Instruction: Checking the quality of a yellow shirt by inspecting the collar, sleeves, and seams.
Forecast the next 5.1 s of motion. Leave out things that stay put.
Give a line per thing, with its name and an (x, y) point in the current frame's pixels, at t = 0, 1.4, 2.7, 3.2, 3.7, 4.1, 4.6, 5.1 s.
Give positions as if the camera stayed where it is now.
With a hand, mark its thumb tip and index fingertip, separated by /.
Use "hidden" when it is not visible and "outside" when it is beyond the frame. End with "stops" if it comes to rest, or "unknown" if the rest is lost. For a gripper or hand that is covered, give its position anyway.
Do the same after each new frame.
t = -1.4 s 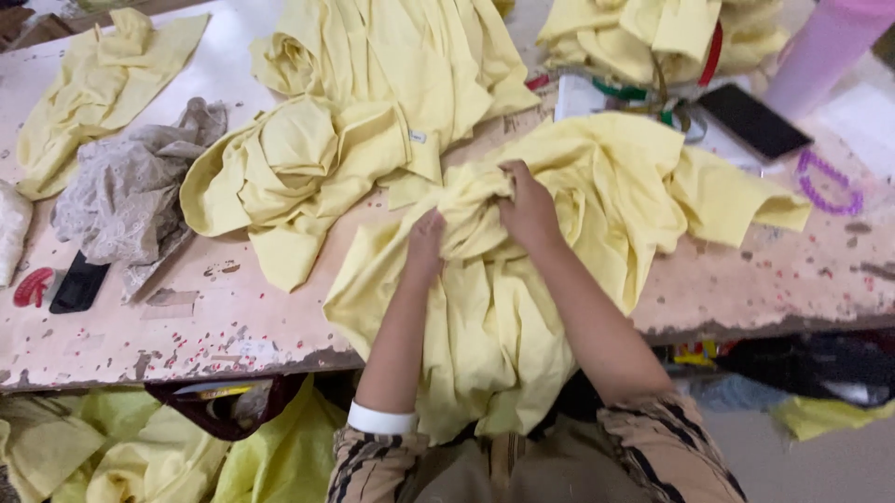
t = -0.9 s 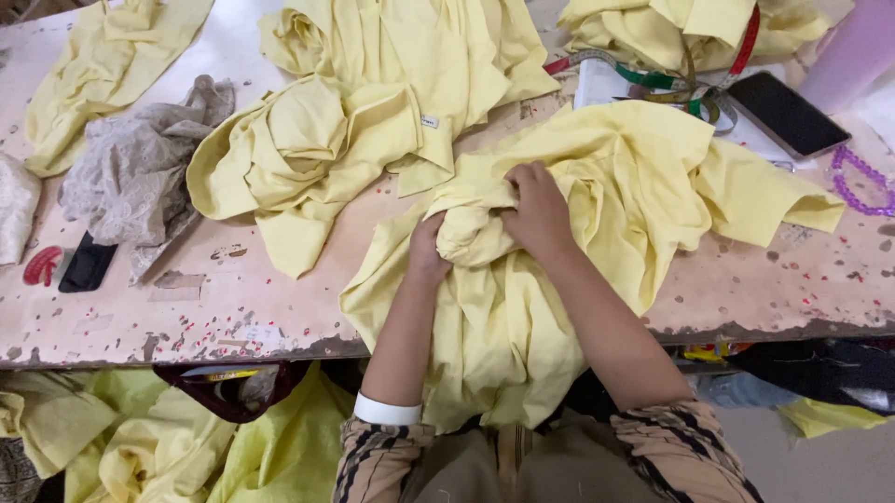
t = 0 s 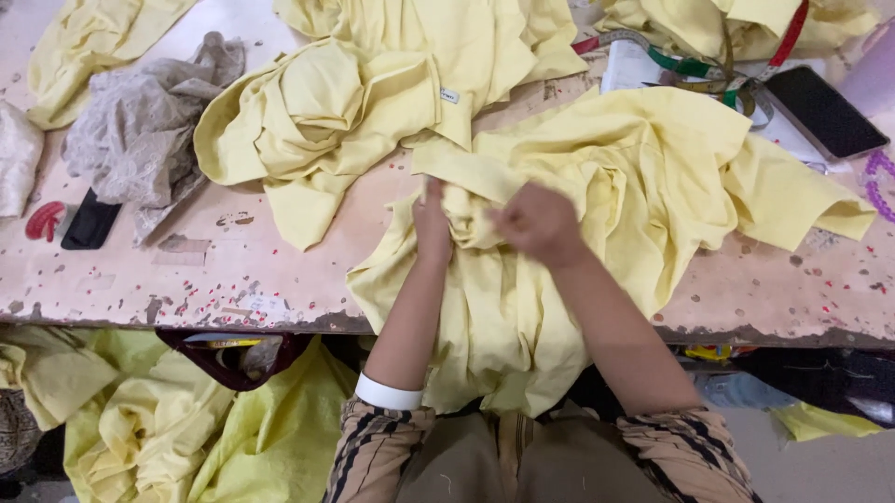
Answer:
yellow long-sleeved shirt: (552, 245) (541, 253) (527, 243) (527, 246) (542, 238) (561, 245) (527, 235) (531, 265)
left hand: (438, 179)/(447, 183) (477, 194)/(493, 193) (456, 179)/(459, 179) (448, 178)/(476, 177) (486, 216)/(474, 177) (452, 182)/(454, 159) (390, 162)/(384, 162) (387, 226)/(359, 216)
right hand: (489, 214)/(507, 210) (538, 166)/(527, 176) (477, 214)/(488, 186) (522, 164)/(522, 167) (552, 197)/(550, 190) (868, 202)/outside (718, 138)/(708, 97) (615, 182)/(620, 149)

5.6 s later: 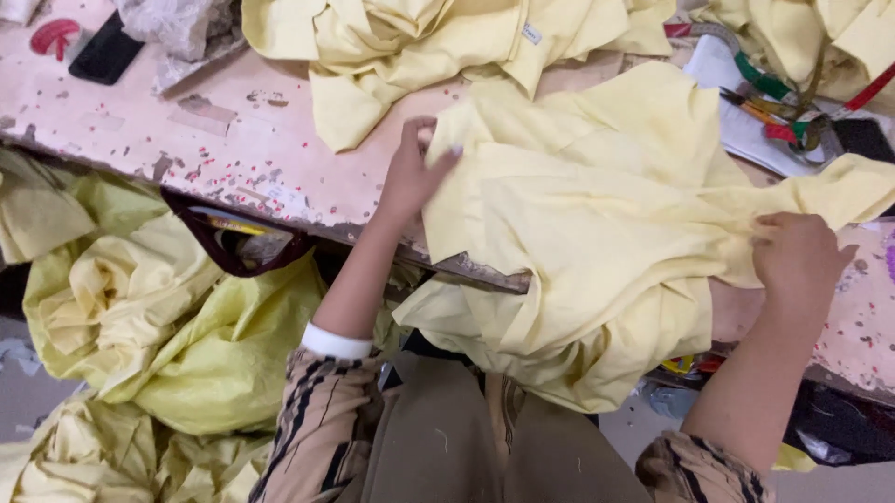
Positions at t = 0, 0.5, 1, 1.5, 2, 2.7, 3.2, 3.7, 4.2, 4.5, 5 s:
yellow long-sleeved shirt: (594, 238) (585, 238) (621, 238) (623, 239) (634, 270) (635, 267) (639, 269) (650, 267) (645, 267) (652, 269) (640, 268)
left hand: (456, 148)/(430, 128) (464, 204)/(452, 166) (489, 233)/(486, 213) (504, 176)/(508, 174) (504, 224)/(484, 198) (520, 257)/(523, 229) (483, 244)/(482, 232) (497, 232)/(478, 232) (519, 269)/(504, 243) (495, 225)/(486, 214) (496, 258)/(503, 232)
right hand: (765, 233)/(764, 219) (596, 178)/(597, 172) (539, 239)/(543, 225) (519, 312)/(506, 310) (568, 218)/(569, 218) (537, 235)/(541, 227) (556, 230)/(565, 230) (570, 217)/(577, 225) (567, 212)/(579, 216) (581, 208)/(590, 215) (557, 242)/(560, 243)

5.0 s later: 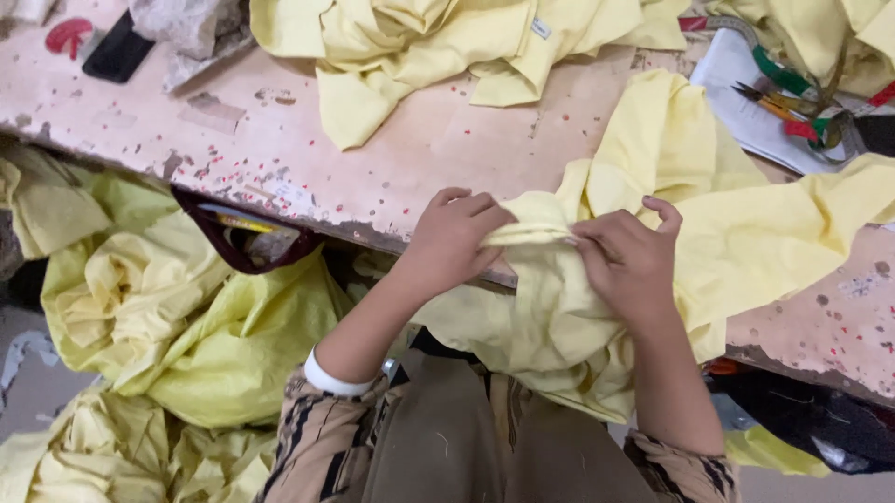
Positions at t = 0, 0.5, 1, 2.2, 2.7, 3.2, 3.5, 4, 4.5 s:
yellow long-sleeved shirt: (657, 258) (653, 252) (634, 268) (618, 257) (613, 266) (610, 273) (609, 272) (607, 269) (611, 260)
left hand: (508, 247)/(516, 221) (505, 248)/(502, 239) (503, 266)/(504, 263) (466, 203)/(462, 196) (467, 205)/(463, 199) (466, 203)/(461, 199) (462, 203)/(458, 197) (463, 201)/(459, 196) (448, 172)/(447, 161)
right hand: (571, 231)/(575, 232) (565, 241)/(573, 242) (672, 199)/(675, 173) (655, 214)/(646, 202) (607, 289)/(624, 248) (652, 254)/(653, 251) (626, 298)/(639, 260) (639, 240)/(644, 237) (634, 211)/(648, 205)

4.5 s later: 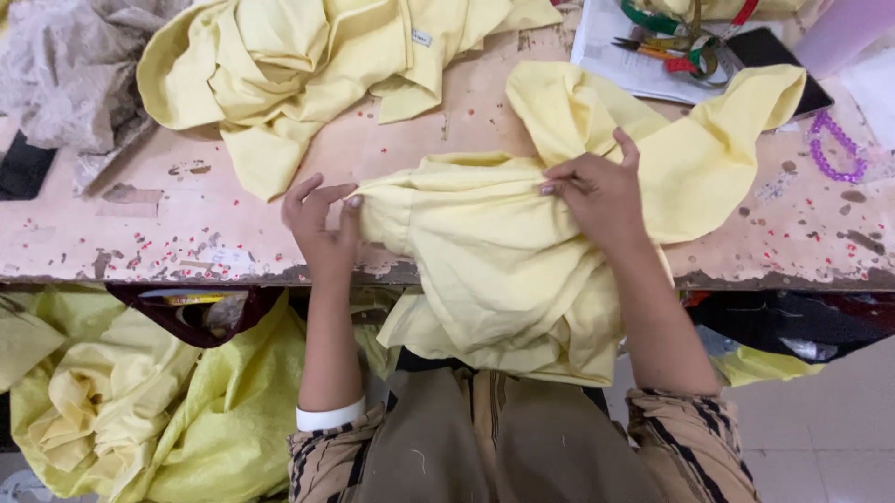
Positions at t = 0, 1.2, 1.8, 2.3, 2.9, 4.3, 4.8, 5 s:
yellow long-sleeved shirt: (531, 238) (430, 250) (439, 237) (442, 242) (438, 252) (439, 225) (450, 224) (456, 223)
left hand: (360, 200)/(355, 191) (321, 151)/(324, 144) (322, 162)/(327, 146) (343, 172)/(348, 163) stops
right hand: (538, 187)/(548, 178) (795, 116)/(774, 82) (737, 162)/(763, 174) (663, 178)/(703, 121) (785, 121)/(800, 122) (672, 180)/(666, 170) (699, 161)/(717, 190) (754, 129)/(773, 135)

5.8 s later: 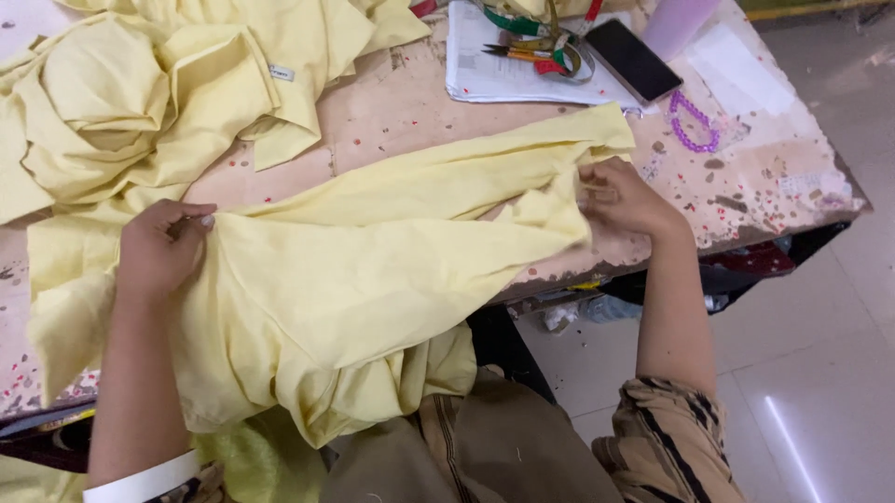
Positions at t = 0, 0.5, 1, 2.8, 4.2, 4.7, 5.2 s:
yellow long-sleeved shirt: (343, 286) (352, 274) (338, 269) (359, 254) (293, 267) (335, 254) (229, 261)
left hand: (203, 218)/(212, 206) (211, 219)/(216, 207) (213, 221)/(216, 209) (250, 174)/(259, 164) (266, 152)/(265, 143) (283, 162)/(271, 144) (278, 146)/(272, 138)
right hand: (579, 202)/(574, 178) (643, 106)/(648, 119) (679, 122)/(671, 131) unknown

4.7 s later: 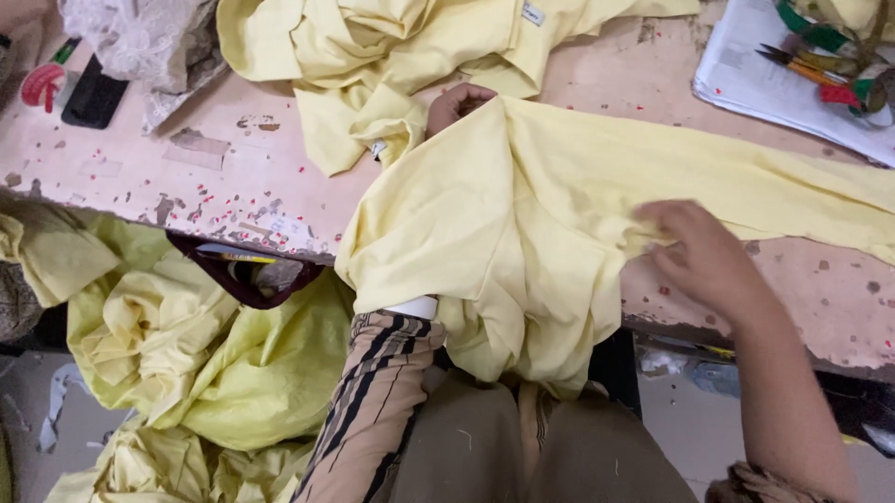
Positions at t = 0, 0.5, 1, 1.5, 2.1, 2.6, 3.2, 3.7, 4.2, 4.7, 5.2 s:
yellow long-sleeved shirt: (510, 224) (436, 197) (505, 222) (533, 233) (556, 249) (524, 257) (512, 261) (530, 248) (502, 248) (516, 233) (506, 248)
left hand: (497, 116)/(492, 94) (502, 99)/(501, 89) (529, 105)/(533, 96) (467, 136)/(469, 128) (492, 144)/(501, 125) (525, 201)/(512, 155) (525, 233)/(521, 225) (528, 247)/(527, 250) (545, 247)/(532, 238) (540, 82)/(540, 46) (531, 182)/(528, 146)
right hand: (653, 257)/(645, 222) (384, 278)/(349, 266) (510, 133)/(509, 115) (664, 206)/(680, 168) outside (646, 258)/(651, 229) (580, 220)/(579, 210) (831, 138)/(831, 136) (586, 264)/(587, 245) (614, 248)/(612, 239) (594, 249)/(592, 237)

